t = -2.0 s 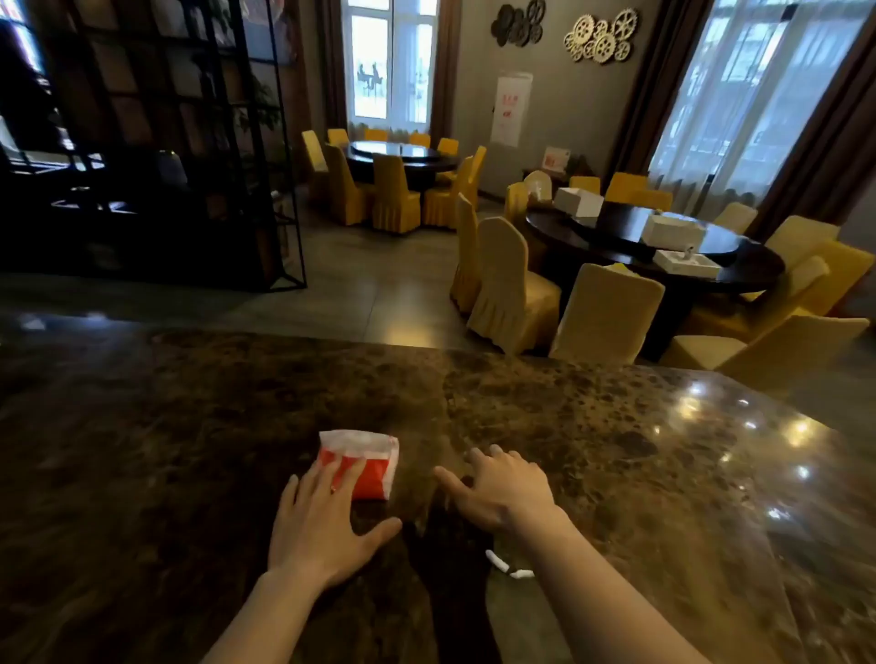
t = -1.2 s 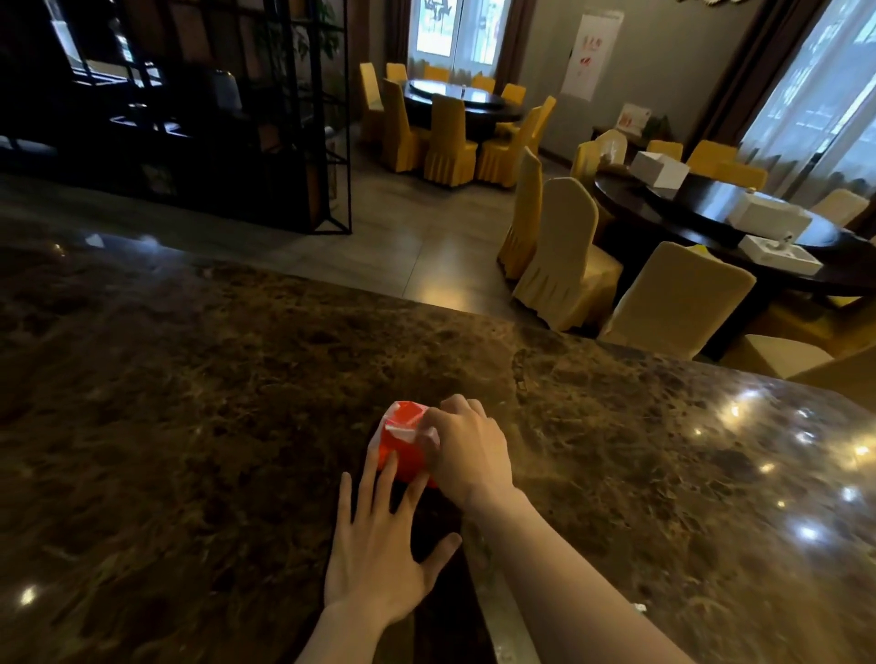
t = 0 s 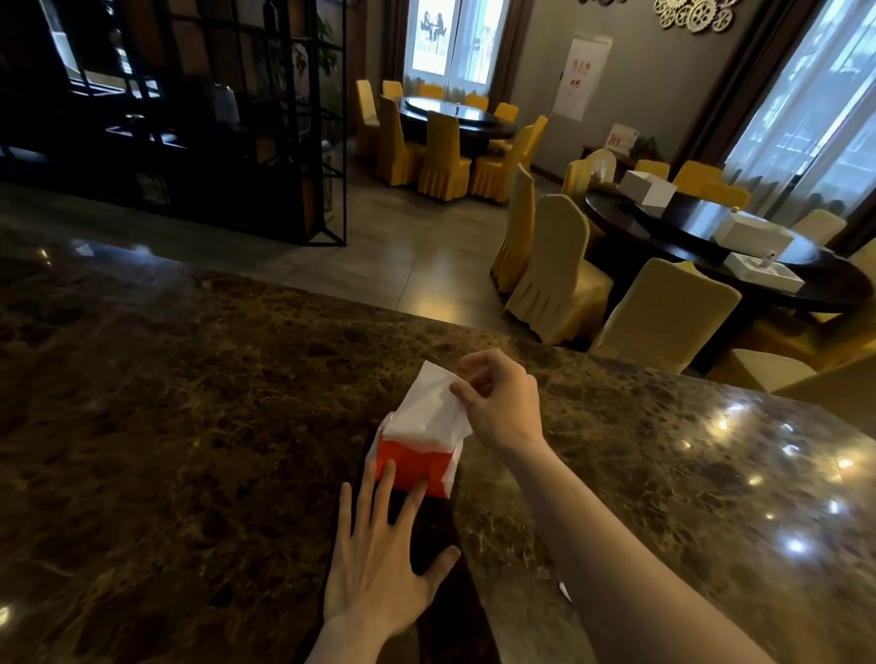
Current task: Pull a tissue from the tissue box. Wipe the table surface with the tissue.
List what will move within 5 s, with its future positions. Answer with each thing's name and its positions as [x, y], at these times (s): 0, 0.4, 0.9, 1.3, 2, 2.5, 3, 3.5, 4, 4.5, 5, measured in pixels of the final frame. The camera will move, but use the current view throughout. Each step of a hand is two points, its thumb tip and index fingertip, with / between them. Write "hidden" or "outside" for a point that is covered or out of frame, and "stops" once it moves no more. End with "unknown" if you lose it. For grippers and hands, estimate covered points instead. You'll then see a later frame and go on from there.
white tissue: [430, 407] [431, 400] [593, 465] [691, 532] [644, 592] [680, 591] [657, 599] [607, 610] [692, 618] [544, 595] [588, 582]
left hand: [460, 546]/[421, 475] [461, 547]/[420, 474] [460, 548]/[420, 468] [490, 572]/[453, 490] outside/[493, 531] outside/[492, 530] outside/[491, 530] outside/[494, 527] outside/[493, 529] outside/[494, 529] outside/[495, 530]
right hand: [456, 380]/[464, 362] [474, 354]/[467, 345] [662, 425]/[641, 426] [711, 543]/[699, 544] [606, 609]/[610, 554] [649, 610]/[652, 558] [634, 642]/[620, 575] [598, 626]/[573, 607] [723, 625]/[716, 620] [552, 641]/[541, 620] [584, 613]/[579, 600]

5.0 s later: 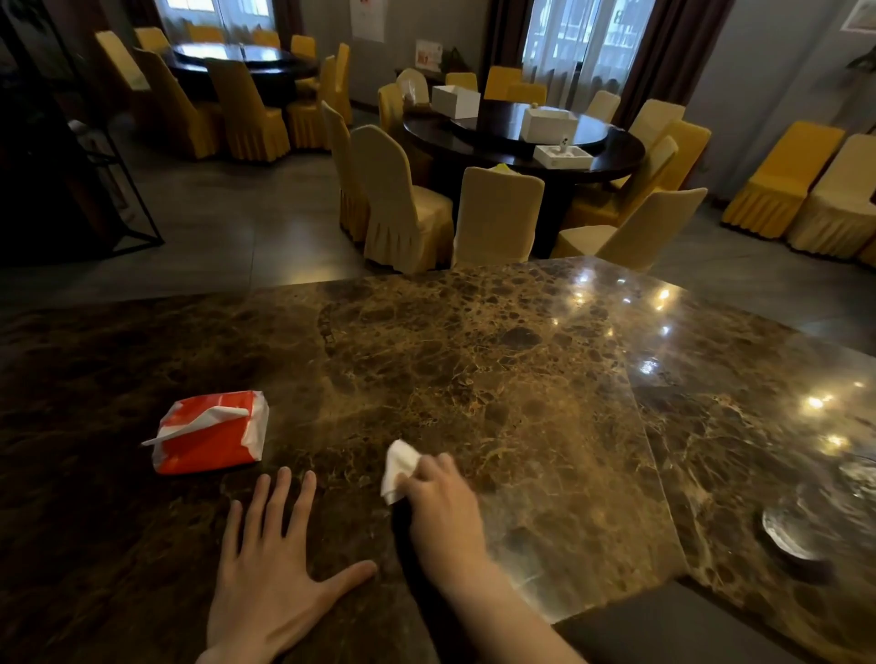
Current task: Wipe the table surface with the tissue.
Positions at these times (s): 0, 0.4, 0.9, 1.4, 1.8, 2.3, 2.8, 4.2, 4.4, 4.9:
white tissue: [398, 470] [486, 426] [470, 416] [336, 524] [412, 448] [480, 422] [493, 445] [408, 424] [361, 465] [364, 493]
right hand: [398, 496]/[396, 488] [483, 443]/[479, 441] [465, 432]/[460, 430] [356, 550]/[346, 539] [409, 465]/[407, 459] [482, 444]/[478, 437] [503, 479]/[487, 468] [416, 453]/[402, 435] [373, 489]/[361, 479] [368, 509]/[368, 503]

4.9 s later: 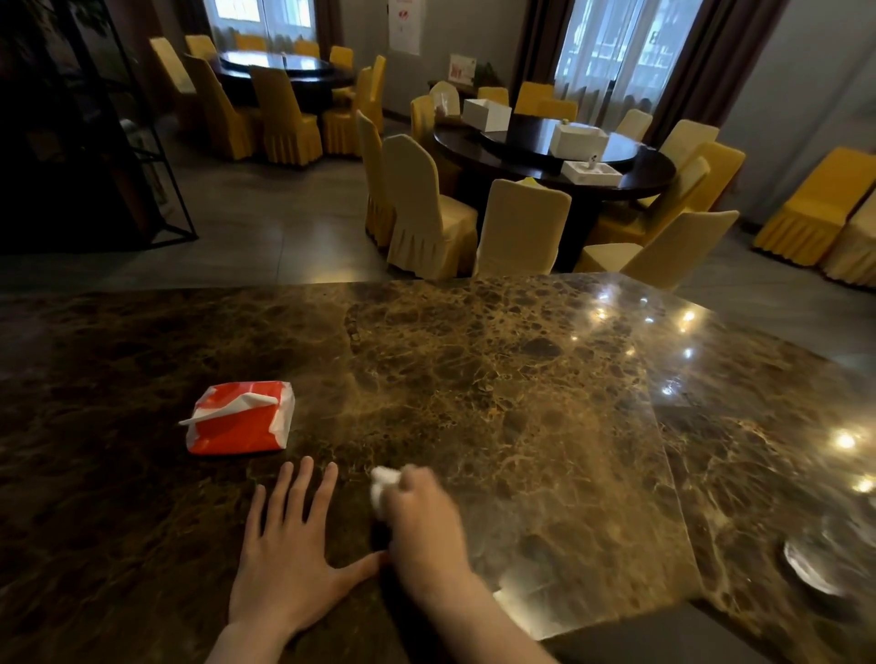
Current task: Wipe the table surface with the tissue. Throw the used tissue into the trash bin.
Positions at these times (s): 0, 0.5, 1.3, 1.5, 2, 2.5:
white tissue: [383, 487] [483, 447] [403, 496] [479, 482] [495, 508] outside
left hand: [383, 549]/[325, 458] [386, 550]/[324, 455] [385, 552]/[325, 456] [387, 553]/[326, 456] [378, 563]/[330, 461] [288, 634]/[236, 518]
right hand: [386, 503]/[386, 498] [479, 456]/[487, 467] [423, 502]/[402, 496] [482, 486]/[481, 462] [518, 507]/[487, 504] outside

